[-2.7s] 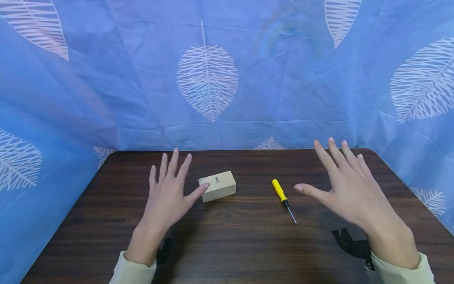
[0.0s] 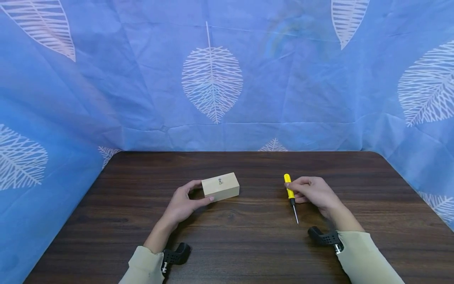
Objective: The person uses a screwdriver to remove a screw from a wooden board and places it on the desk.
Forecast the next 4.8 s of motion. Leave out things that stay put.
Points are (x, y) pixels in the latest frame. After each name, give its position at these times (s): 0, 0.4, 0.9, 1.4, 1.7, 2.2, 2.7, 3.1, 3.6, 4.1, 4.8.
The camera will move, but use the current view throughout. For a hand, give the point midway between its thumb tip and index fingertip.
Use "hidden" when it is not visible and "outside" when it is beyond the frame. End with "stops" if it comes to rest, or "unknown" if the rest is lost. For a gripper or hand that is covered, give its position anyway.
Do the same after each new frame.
yellow-handled screwdriver: (291, 195) (295, 186) (273, 168) (260, 155) (243, 151) (225, 155) (223, 157) (214, 160) (213, 159) (215, 159) (218, 158)
right hand: (292, 187) (299, 176) (286, 162) (270, 147) (253, 144) (233, 149) (228, 152) (219, 156) stops

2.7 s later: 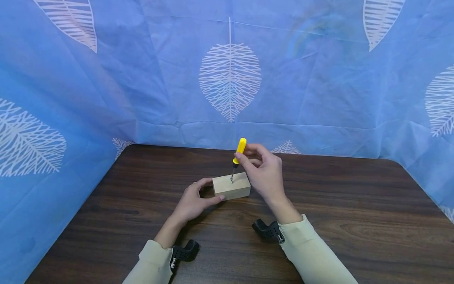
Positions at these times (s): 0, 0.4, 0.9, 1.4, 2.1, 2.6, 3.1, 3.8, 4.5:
yellow-handled screwdriver: (238, 157) (229, 159) (228, 158) (230, 158) (233, 158) stops
right hand: (243, 152) (233, 155) stops

